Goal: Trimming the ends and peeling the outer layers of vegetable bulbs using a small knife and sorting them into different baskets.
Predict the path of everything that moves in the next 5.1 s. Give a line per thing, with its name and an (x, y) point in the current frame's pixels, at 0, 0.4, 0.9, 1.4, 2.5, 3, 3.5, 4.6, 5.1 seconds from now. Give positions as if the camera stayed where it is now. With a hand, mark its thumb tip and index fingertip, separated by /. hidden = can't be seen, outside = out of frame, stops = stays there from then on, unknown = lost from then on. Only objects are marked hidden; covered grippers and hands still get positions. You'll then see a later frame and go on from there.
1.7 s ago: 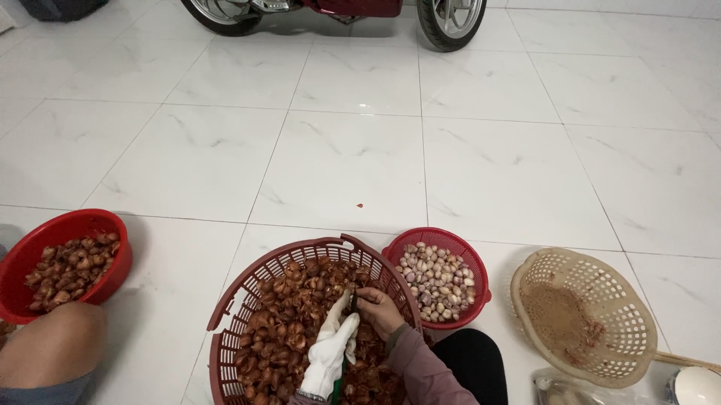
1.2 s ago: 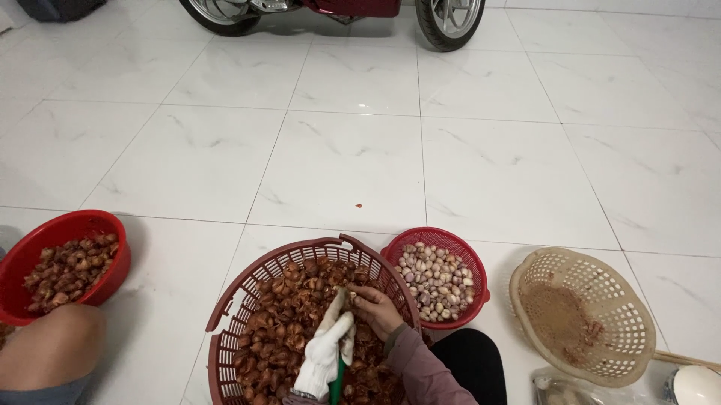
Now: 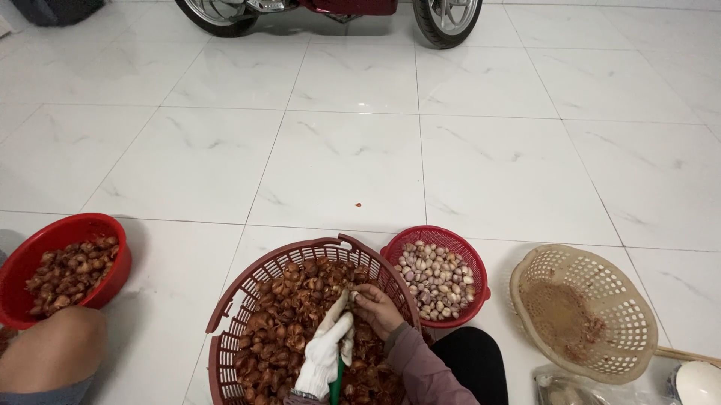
small knife with green handle: (339, 350) (337, 349) (325, 345) (340, 348) (341, 352) (342, 352) (342, 345) (342, 355) (340, 351)
left hand: (347, 317)/(344, 293) (338, 314)/(336, 290) (319, 309)/(305, 289) (347, 317)/(336, 288) (342, 309)/(342, 299) (339, 314)/(332, 295) (351, 315)/(342, 295) (332, 307)/(336, 305) (347, 315)/(334, 290)
right hand: (358, 297)/(354, 288) (363, 294)/(357, 285) (347, 310)/(340, 293) (359, 292)/(349, 282) (351, 307)/(343, 299) (360, 293)/(358, 281) (352, 300)/(353, 293) (349, 307)/(341, 296) (352, 303)/(349, 294)

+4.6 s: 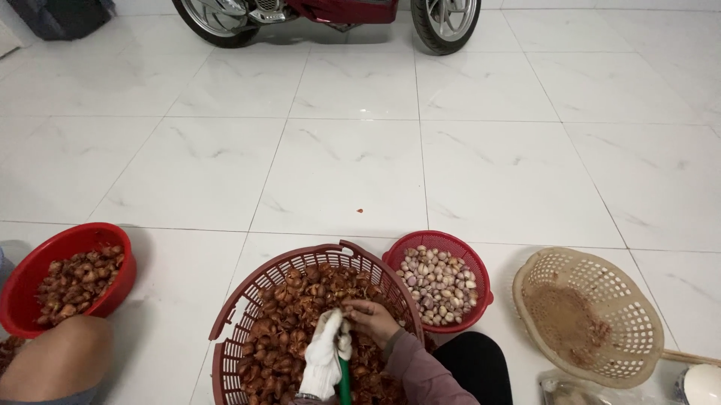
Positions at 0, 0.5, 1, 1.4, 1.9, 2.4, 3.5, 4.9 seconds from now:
left hand: (333, 313)/(337, 311) (347, 321)/(334, 296) (345, 312)/(344, 309) (347, 320)/(337, 294) (352, 323)/(348, 300) (343, 312)/(344, 305) (342, 320)/(341, 299) (341, 315)/(334, 296)

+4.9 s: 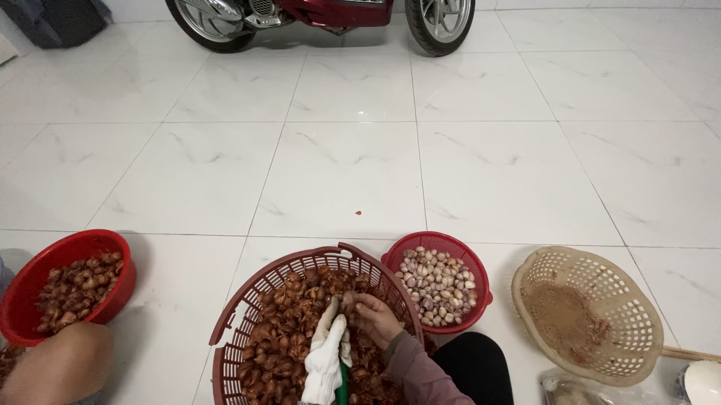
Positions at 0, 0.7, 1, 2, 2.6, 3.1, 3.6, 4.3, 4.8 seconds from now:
left hand: (341, 319)/(334, 299) (330, 321)/(313, 302) (330, 326)/(316, 309) (340, 318)/(326, 295) (353, 324)/(340, 294) (350, 324)/(340, 297) (351, 326)/(345, 298) (331, 318)/(323, 300) (326, 321)/(313, 300)
right hand: (358, 305)/(349, 294) (368, 291)/(361, 279) (352, 284)/(341, 273) (356, 304)/(349, 293) (356, 307)/(355, 296) (357, 308)/(355, 299) (361, 303)/(359, 296) (376, 287)/(372, 284) (350, 317)/(342, 302)

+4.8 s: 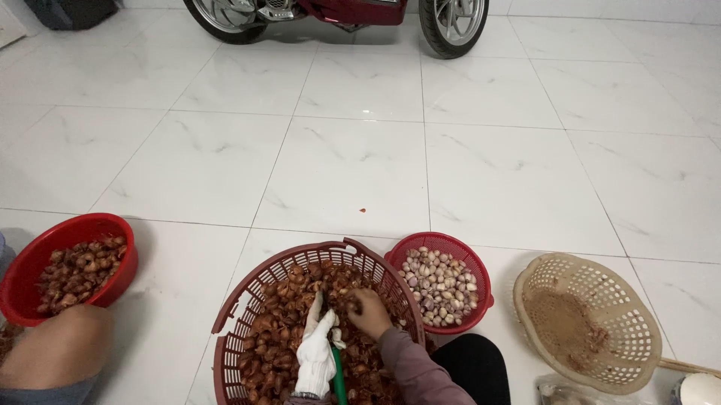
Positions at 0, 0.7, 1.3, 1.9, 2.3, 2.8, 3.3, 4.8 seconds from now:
small knife with green handle: (333, 349) (345, 345) (344, 354) (348, 351) (345, 358) (343, 356) stops
left hand: (330, 313)/(317, 292) (358, 324)/(351, 295) (347, 318)/(338, 291) (357, 320)/(345, 291) (349, 309)/(346, 305) (349, 317)/(346, 298) (338, 311)/(332, 295) (340, 313)/(341, 296)
right hand: (352, 312)/(346, 296) (362, 305)/(359, 297) (359, 299)/(357, 286) (360, 300)/(358, 293) (352, 312)/(350, 306) (355, 305)/(350, 289) (357, 302)/(352, 288) (361, 301)/(354, 288)

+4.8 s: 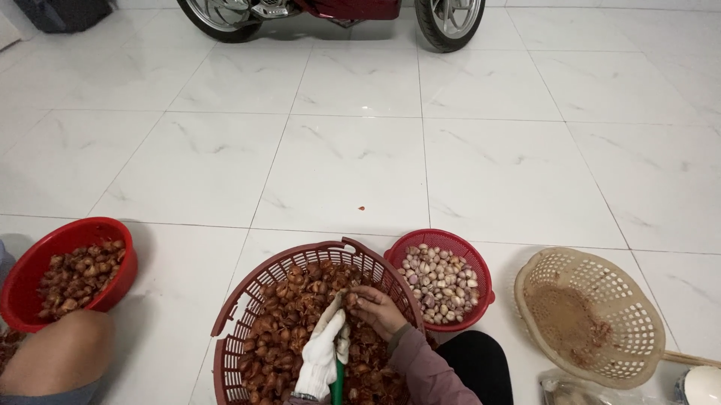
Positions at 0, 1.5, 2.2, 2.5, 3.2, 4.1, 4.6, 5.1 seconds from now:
small knife with green handle: (339, 354) (338, 354) (324, 351) (327, 351) (328, 349) (337, 353) stops
shallot bulb: (351, 299) (363, 287) hidden hidden hidden hidden hidden hidden
left hand: (337, 314)/(338, 296) (334, 314)/(333, 297) (316, 314)/(305, 297) (318, 313)/(309, 295) (318, 312)/(310, 294) (350, 326)/(346, 299) (349, 324)/(336, 296) (340, 320)/(337, 296)
right hand: (358, 301)/(351, 288) (372, 289)/(366, 277) (338, 332)/(338, 323) (360, 306)/(352, 286) (333, 343)/(332, 331) (365, 291)/(363, 288) (357, 305)/(349, 299) (360, 298)/(354, 291)

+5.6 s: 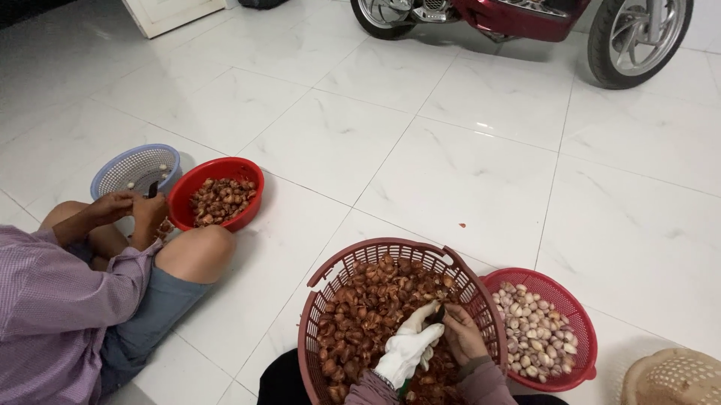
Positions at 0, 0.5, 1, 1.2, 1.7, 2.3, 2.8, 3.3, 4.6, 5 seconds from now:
left hand: (438, 327)/(434, 302) (416, 310)/(422, 305) (435, 324)/(433, 296) (435, 326)/(435, 298) (437, 330)/(435, 302) (431, 319)/(433, 310) (440, 332)/(439, 306) (436, 329)/(434, 298) (432, 328)/(434, 305) (429, 325)/(431, 304)
right hand: (446, 314)/(443, 305) (444, 314)/(437, 300) (446, 313)/(442, 299) (442, 317)/(443, 294) (442, 314)/(434, 304) (430, 324)/(432, 317) (443, 315)/(442, 308) (441, 316)/(437, 304) stops

